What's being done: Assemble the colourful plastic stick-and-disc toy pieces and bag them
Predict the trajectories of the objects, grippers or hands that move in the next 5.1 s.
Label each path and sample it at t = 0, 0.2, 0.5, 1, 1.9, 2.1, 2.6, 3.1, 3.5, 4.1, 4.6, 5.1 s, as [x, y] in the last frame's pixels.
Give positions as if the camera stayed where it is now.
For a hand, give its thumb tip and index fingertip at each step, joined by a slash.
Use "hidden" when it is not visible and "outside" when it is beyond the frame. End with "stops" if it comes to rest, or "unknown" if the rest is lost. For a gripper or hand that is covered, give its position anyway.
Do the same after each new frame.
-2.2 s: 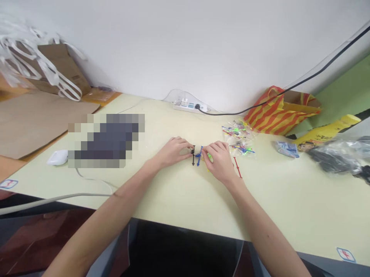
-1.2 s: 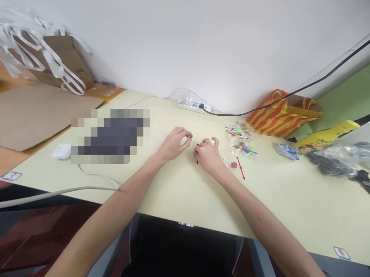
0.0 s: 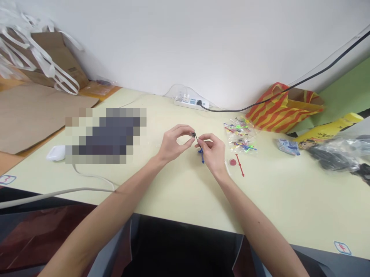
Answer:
black plastic arrow stick: [198, 141] [198, 139] [198, 137] [197, 139] [200, 136] [200, 136] [199, 138] [197, 138] [192, 135] [182, 143] hidden hidden
black plastic disc: [193, 135] [191, 133] [193, 134] [196, 137] [196, 138] [196, 137] [197, 138] [196, 138] [190, 134] [181, 143] hidden hidden
left hand: [195, 140]/[195, 134] [193, 137]/[194, 131] [195, 138]/[194, 132] [198, 143]/[196, 136] [198, 143]/[197, 137] [198, 143]/[197, 137] [197, 143]/[196, 137] [196, 144]/[195, 137] [190, 139]/[191, 133] [184, 146]/[189, 144] [201, 157]/[206, 154] [199, 154]/[202, 153]
right hand: [199, 139]/[199, 141] [199, 140]/[201, 138] [199, 139]/[201, 136] [197, 141]/[196, 139] [200, 139]/[200, 138] [200, 139]/[199, 139] [199, 141]/[198, 138] [197, 145]/[197, 140] [203, 140]/[201, 136] [200, 154]/[199, 149] [204, 158]/[202, 153] [208, 154]/[206, 150]

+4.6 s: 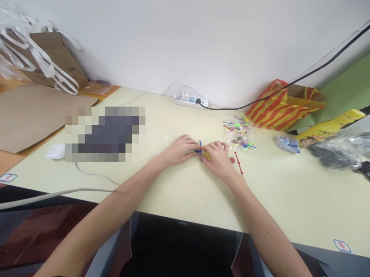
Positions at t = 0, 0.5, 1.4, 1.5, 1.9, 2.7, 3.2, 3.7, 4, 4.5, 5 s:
blue plastic arrow stick: [201, 151] [200, 152] [206, 144] [207, 144] [208, 145] [205, 146] [205, 147] [205, 146] [196, 143] stops
blue plastic disc: [198, 152] [196, 149] [195, 138] [198, 139] [203, 143] [201, 145] [201, 146] [201, 144] [193, 142] [191, 141] hidden
left hand: [199, 155]/[204, 152] [197, 152]/[200, 151] [198, 143]/[199, 137] [200, 144]/[201, 138] [202, 148]/[202, 143] [202, 149]/[202, 144] [202, 151]/[202, 146] [201, 148]/[201, 142] [195, 145]/[196, 140] [192, 145]/[196, 140] [204, 157]/[212, 149]
right hand: [202, 156]/[200, 151] [206, 152]/[204, 148] [202, 146]/[201, 143] [202, 146]/[201, 145] [202, 146]/[203, 145] [202, 146]/[202, 145] [201, 149]/[203, 149] [204, 146]/[203, 146] [224, 138]/[222, 141] [211, 154]/[208, 152] [206, 153]/[210, 149]

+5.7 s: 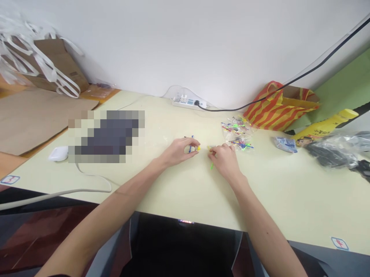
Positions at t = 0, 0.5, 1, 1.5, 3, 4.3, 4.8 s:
yellow plastic arrow stick: [209, 152] [203, 145] [204, 142] [202, 141] [194, 146] hidden hidden
green plastic arrow stick: [212, 164] [212, 164] [212, 164] [212, 164] [212, 164] [213, 162] [205, 155]
green plastic disc: hidden hidden hidden hidden [213, 149] [199, 143] [202, 146]
left hand: [197, 152]/[199, 148] [201, 151]/[203, 147] [203, 150]/[202, 144] [202, 150]/[200, 145] [192, 145]/[199, 141] [200, 147]/[200, 142] [202, 150]/[202, 146]
right hand: [212, 155]/[210, 156] [206, 150]/[203, 145] [207, 148]/[205, 144] [207, 149]/[201, 145] [214, 151]/[210, 151] [219, 159]/[215, 163] [212, 152]/[207, 156]

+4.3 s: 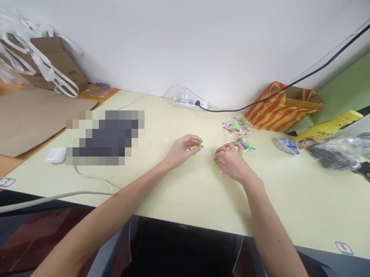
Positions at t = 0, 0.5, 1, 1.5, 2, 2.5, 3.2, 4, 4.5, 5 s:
green plastic arrow stick: [214, 164] [208, 158] [213, 153] [212, 148] [213, 146] [208, 151] [207, 154] [207, 156] [200, 145] [202, 148]
green plastic disc: [201, 145] [203, 147] [203, 150] [203, 146] [201, 144] [203, 148] [204, 150] [206, 151] [199, 142] [201, 145]
left hand: [202, 149]/[202, 144] [204, 152]/[203, 147] [204, 156]/[202, 149] [203, 152]/[200, 145] [202, 150]/[199, 142] [203, 154]/[204, 148] [203, 155]/[205, 149] [205, 156]/[205, 150] [198, 145]/[200, 141] [199, 147]/[203, 144]
right hand: [220, 161]/[216, 165] [214, 154]/[209, 157] [206, 154]/[205, 153] [205, 152]/[206, 147] [207, 148]/[207, 146] [204, 151]/[205, 150] [206, 153]/[208, 155] [206, 153]/[208, 155] [233, 136]/[234, 141] [222, 162]/[223, 161]

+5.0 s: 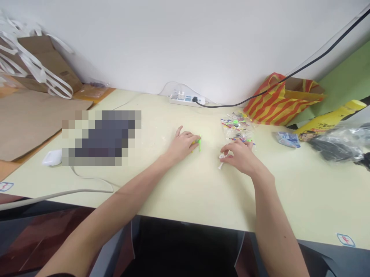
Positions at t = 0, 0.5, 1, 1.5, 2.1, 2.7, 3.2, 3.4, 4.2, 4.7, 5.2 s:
white plastic arrow stick: [222, 163] [222, 163] [222, 163] [222, 163] [224, 161] [211, 157] [204, 154] [204, 154] [204, 157] [205, 157] [205, 163]
white plastic disc: [221, 155] [220, 153] [212, 149] [208, 153] [205, 149] [204, 148] [205, 149] [205, 149] [205, 153] [205, 155] [206, 158]
left hand: [197, 144]/[201, 141] [196, 144]/[200, 140] [208, 157]/[213, 152] [207, 155]/[209, 154] [203, 153]/[207, 149] [204, 152]/[206, 148] [205, 151]/[207, 147] [205, 152]/[207, 148] [206, 155]/[208, 152] [206, 156]/[208, 154] [205, 159]/[209, 158]
right hand: [221, 158]/[221, 157] [220, 154]/[219, 153] [213, 154]/[211, 143] [219, 145]/[217, 141] [230, 159]/[223, 161] [216, 154]/[212, 159] [210, 150]/[205, 152] [210, 151]/[205, 153] [207, 155]/[207, 159] [207, 154]/[209, 157] [209, 154]/[214, 157]

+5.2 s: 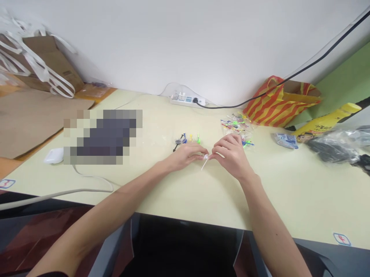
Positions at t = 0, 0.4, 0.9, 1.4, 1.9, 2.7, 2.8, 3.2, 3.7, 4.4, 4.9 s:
white plastic arrow stick: [205, 162] [206, 162] [210, 146] [205, 141] [204, 138] stops
white plastic disc: [206, 157] [207, 157] [209, 142] [204, 140] stops
red plastic arrow stick: hidden hidden [237, 159] [237, 159] [237, 161] [235, 163] [235, 163] [235, 160] [234, 152] [232, 148] [228, 151]
red plastic disc: hidden hidden [231, 165] [230, 163] [227, 155] [216, 155] [216, 154] [212, 145] [213, 145] [218, 146] [219, 150]
left hand: [205, 158]/[209, 158] [206, 159]/[209, 159] [209, 145]/[210, 143] [202, 143]/[203, 140] [224, 165]/[228, 157] [215, 155]/[219, 157] [215, 155]/[219, 156] [216, 150]/[216, 146] [222, 150]/[216, 147] [221, 149]/[220, 147] [222, 155]/[222, 150]
right hand: [209, 153]/[213, 157] [209, 155]/[213, 159] [237, 147]/[240, 151] [228, 167]/[230, 167] [221, 157]/[226, 150] [230, 159]/[235, 164] [230, 160]/[235, 164] [232, 157]/[234, 159] [230, 146]/[229, 147] [235, 145]/[233, 145] [229, 150]/[230, 145]

